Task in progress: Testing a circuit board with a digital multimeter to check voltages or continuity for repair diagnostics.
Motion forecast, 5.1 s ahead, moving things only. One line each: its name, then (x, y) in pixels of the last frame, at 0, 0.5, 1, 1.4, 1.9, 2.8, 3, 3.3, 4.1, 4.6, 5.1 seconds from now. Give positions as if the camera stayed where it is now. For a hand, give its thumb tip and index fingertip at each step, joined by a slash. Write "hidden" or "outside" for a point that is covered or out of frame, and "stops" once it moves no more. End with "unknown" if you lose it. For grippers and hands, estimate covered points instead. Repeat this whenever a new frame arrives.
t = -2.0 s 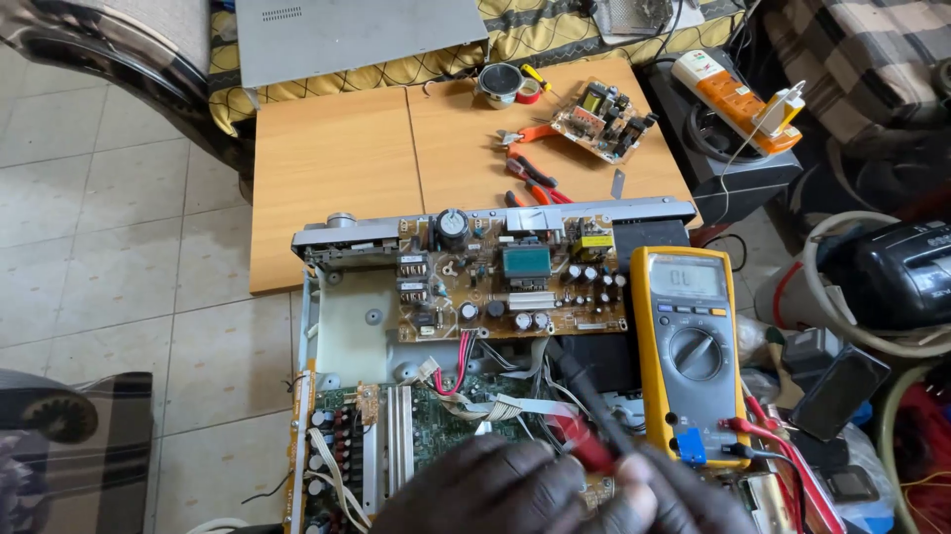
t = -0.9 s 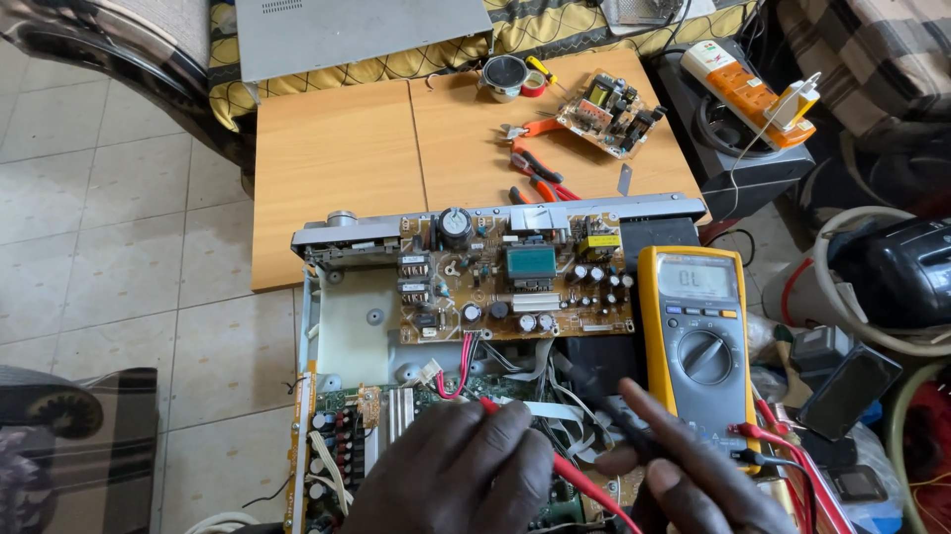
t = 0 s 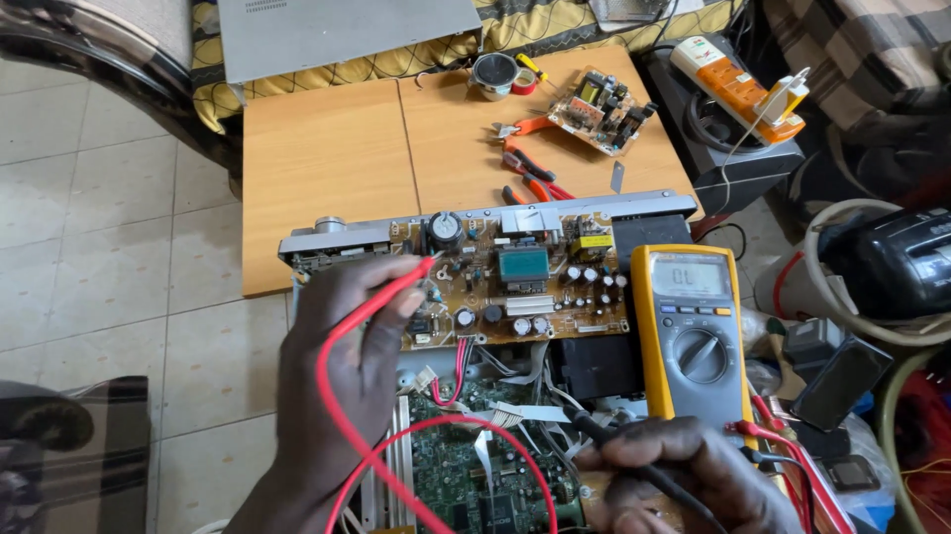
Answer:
red multimeter probe: (398, 285) (420, 292) (421, 305) (417, 318) (412, 319) (414, 321) (414, 323) (413, 327) (413, 327) (420, 331) (427, 326)
black multimeter probe: (624, 452) (598, 409) (501, 331) (505, 311) (500, 303) (501, 307) stops
left hand: (409, 297)/(412, 268) (430, 296)/(439, 283) (434, 313)/(438, 289) (433, 316)/(440, 297) (439, 317)/(442, 296) (442, 319)/(443, 300) (442, 319)/(442, 304) (441, 322)/(442, 306) (443, 323)/(446, 299) (446, 332)/(450, 296) (449, 330)/(450, 294)
right hand: (624, 516)/(613, 463) (590, 415)/(586, 389) (500, 350)/(499, 315) (501, 323)/(497, 295) (493, 315)/(492, 290) (495, 319)/(490, 294) stops

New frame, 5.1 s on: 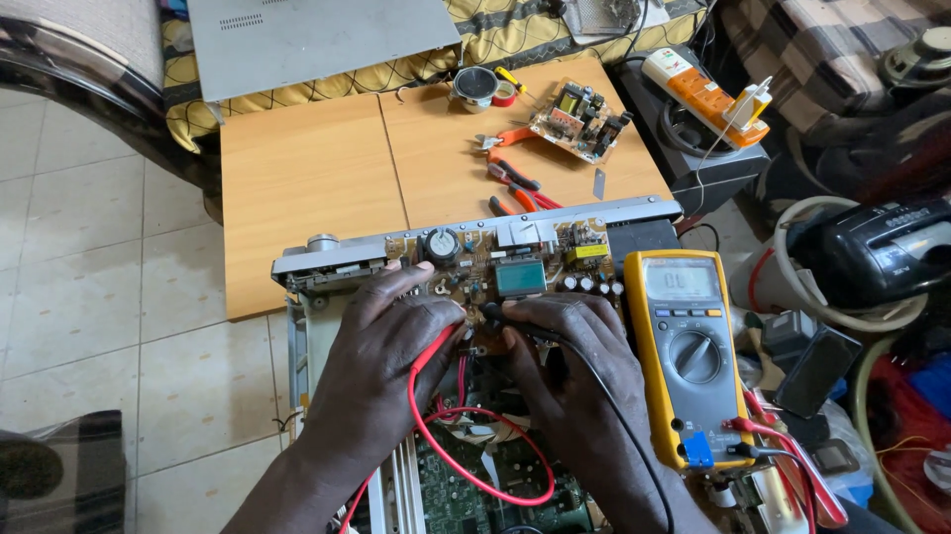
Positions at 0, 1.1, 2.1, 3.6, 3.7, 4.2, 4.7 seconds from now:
black multimeter probe: (517, 323) (517, 325) (516, 325) (506, 338) (505, 338) (506, 340) (500, 354)
right hand: (510, 335)/(508, 310) (510, 336)/(506, 312) (511, 336)/(507, 312) (501, 340)/(491, 327) (502, 342)/(492, 326) (502, 345)/(493, 334) (499, 359)/(490, 349)

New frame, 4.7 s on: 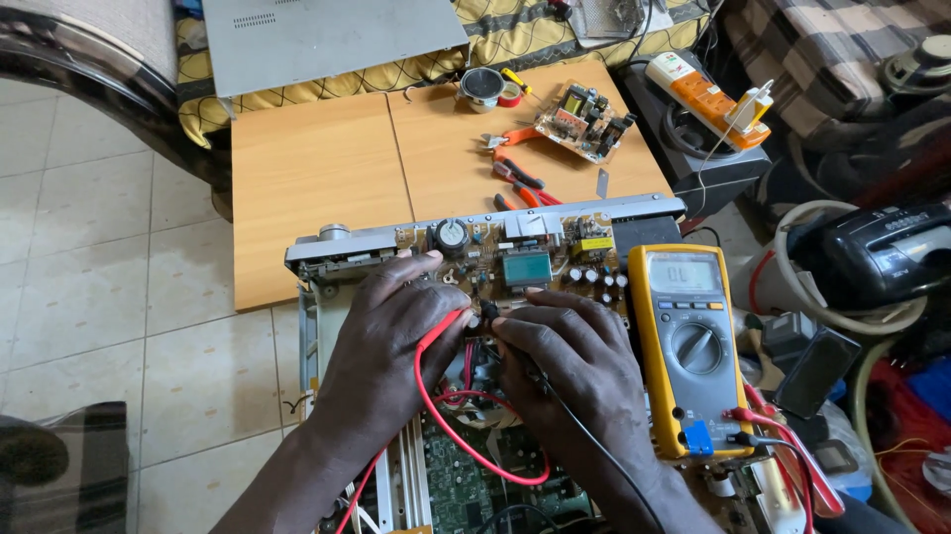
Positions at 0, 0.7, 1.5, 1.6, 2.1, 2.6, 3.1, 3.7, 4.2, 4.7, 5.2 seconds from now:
red multimeter probe: (443, 326) (444, 326) (444, 326) (444, 326) (439, 329) (420, 350) (480, 382) (464, 358) (469, 363) (458, 355) (440, 324)
black multimeter probe: (507, 337) (509, 339) (517, 332) (516, 331) (529, 323) (557, 333) (627, 324) (633, 321) (588, 333) (580, 332) (579, 331)
left hand: (470, 318)/(466, 303) (469, 320)/(465, 305) (469, 323)/(465, 306) (470, 323)/(465, 305) (466, 324)/(461, 304) (442, 331)/(444, 331) (504, 366)/(504, 362) (492, 345)/(490, 322) (496, 343)/(497, 316) (482, 328)/(479, 306) (459, 319)/(457, 290)
right hand: (505, 343)/(497, 331) (507, 347)/(500, 328) (511, 339)/(504, 320) (509, 338)/(504, 318) (526, 334)/(526, 311) (553, 339)/(551, 319) (624, 329)/(620, 321) (628, 325)/(616, 307) (554, 328)/(568, 286) (547, 335)/(557, 292) (544, 335)/(554, 291)

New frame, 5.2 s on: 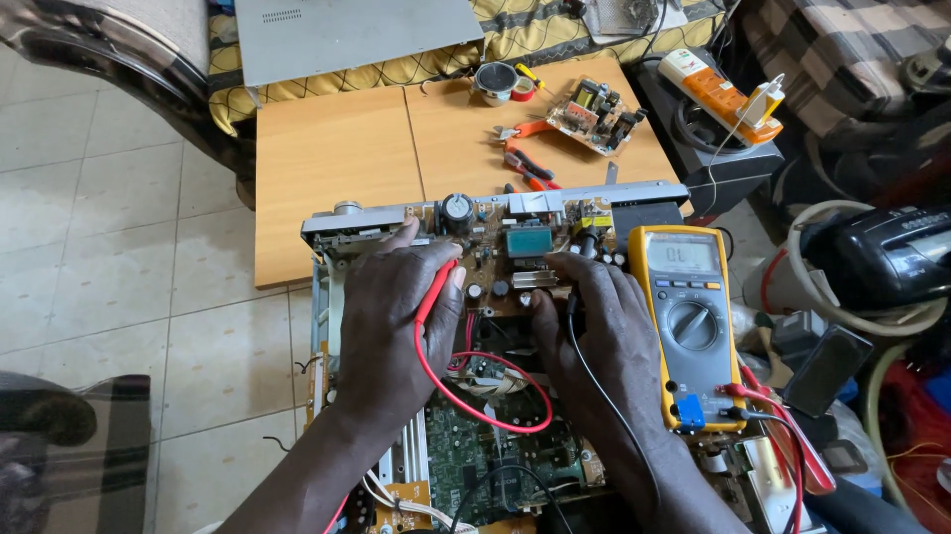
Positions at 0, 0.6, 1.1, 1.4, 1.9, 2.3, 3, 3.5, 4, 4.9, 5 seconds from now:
red multimeter probe: (440, 283) (424, 278) (435, 293) (440, 281) (438, 284) (427, 298) (427, 290) (432, 287) stops
black multimeter probe: (572, 297) (558, 304) (556, 302) (580, 286) (594, 278) (583, 291) (571, 296) (580, 290) (541, 279) (494, 266) (492, 266)
brown power supply circuit board with teal transformer: (513, 254) (499, 259) (492, 258) stops
left hand: (458, 279)/(457, 252) (438, 271)/(440, 251) (444, 284)/(442, 267) (461, 281)/(451, 260) (458, 284)/(454, 273) (442, 301)/(444, 285) (455, 293)/(447, 277) (453, 294)/(450, 267) stops
right hand: (539, 300)/(550, 259) (534, 295)/(534, 270) (545, 292)/(530, 263) (564, 284)/(564, 237) (582, 280)/(579, 260) (569, 293)/(565, 277) (560, 299)/(557, 284) (568, 296)/(568, 276) (532, 287)/(523, 264) (490, 283)/(487, 268) (488, 281)/(486, 269)

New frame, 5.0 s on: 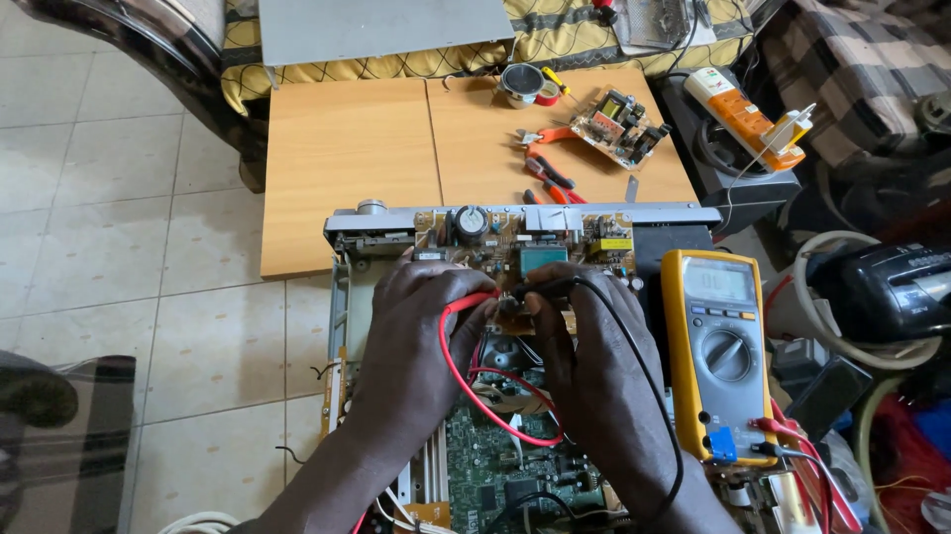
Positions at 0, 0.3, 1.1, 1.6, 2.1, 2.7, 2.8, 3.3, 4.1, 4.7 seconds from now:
red multimeter probe: (474, 300) (475, 300) (474, 300) (476, 300) (473, 299) (470, 296) (467, 298) (473, 303) (498, 347) (499, 340)
black multimeter probe: (542, 288) (529, 291) (533, 288) (534, 289) (537, 288) (564, 287) (582, 287) (631, 343) (627, 389) (631, 391)
left hand: (499, 311)/(490, 284) (498, 310)/(492, 287) (498, 310)/(490, 287) (501, 313)/(491, 288) (499, 313)/(489, 285) (495, 304)/(488, 289) (493, 304)/(487, 293) (493, 307)/(490, 291) (519, 336)/(526, 319) (511, 340)/(522, 318)
right hand: (538, 303)/(535, 290) (526, 303)/(515, 285) (531, 302)/(520, 290) (531, 301)/(520, 294) (532, 303)/(525, 291) (551, 304)/(549, 286) (568, 299)/(568, 281) (610, 337)/(629, 330) (604, 384)/(619, 370) (610, 386)/(621, 374)

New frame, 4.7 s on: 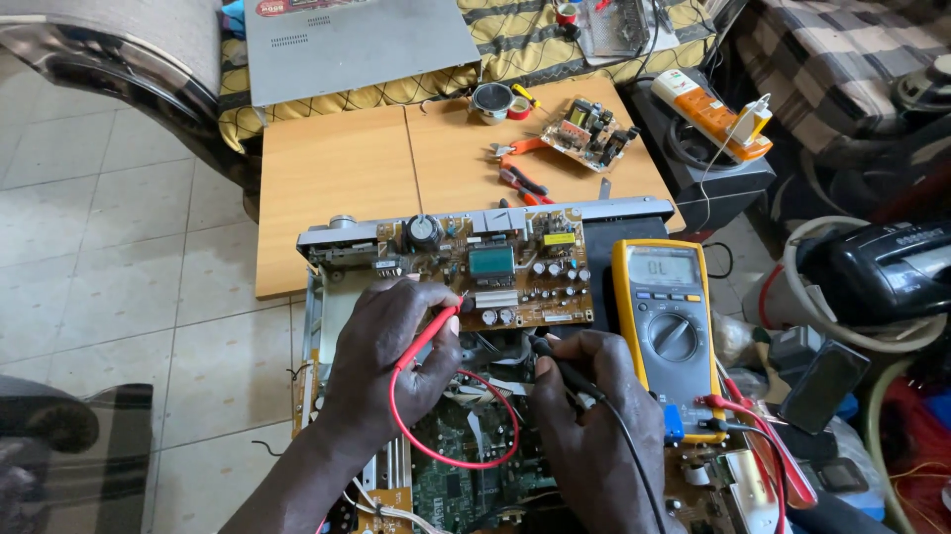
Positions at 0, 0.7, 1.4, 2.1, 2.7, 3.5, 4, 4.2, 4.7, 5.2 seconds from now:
red multimeter probe: (435, 328) (430, 337) (416, 326) (413, 321) (417, 321) (415, 290) (482, 234) (485, 232) (491, 225) (477, 225)
black multimeter probe: (565, 369) (560, 374) (546, 367) (537, 357) (542, 361) (546, 347) (550, 254) (543, 251) (543, 249) (558, 252)
left hand: (448, 328)/(453, 306) (443, 335)/(451, 311) (433, 327)/(434, 296) (427, 316)/(432, 293) (432, 318)/(434, 297) (433, 298)/(432, 269) (482, 247)/(489, 226) (485, 244)/(493, 226) (494, 229)/(502, 227) (480, 240)/(487, 217)
right hand: (544, 366)/(556, 355) (541, 369)/(553, 358) (527, 353)/(540, 356) (517, 348)/(531, 348) (519, 354)/(532, 349) (531, 345)/(543, 330) (537, 256)/(538, 246) (533, 254)/(532, 246) (536, 257)/(534, 244) (546, 258)/(546, 249)

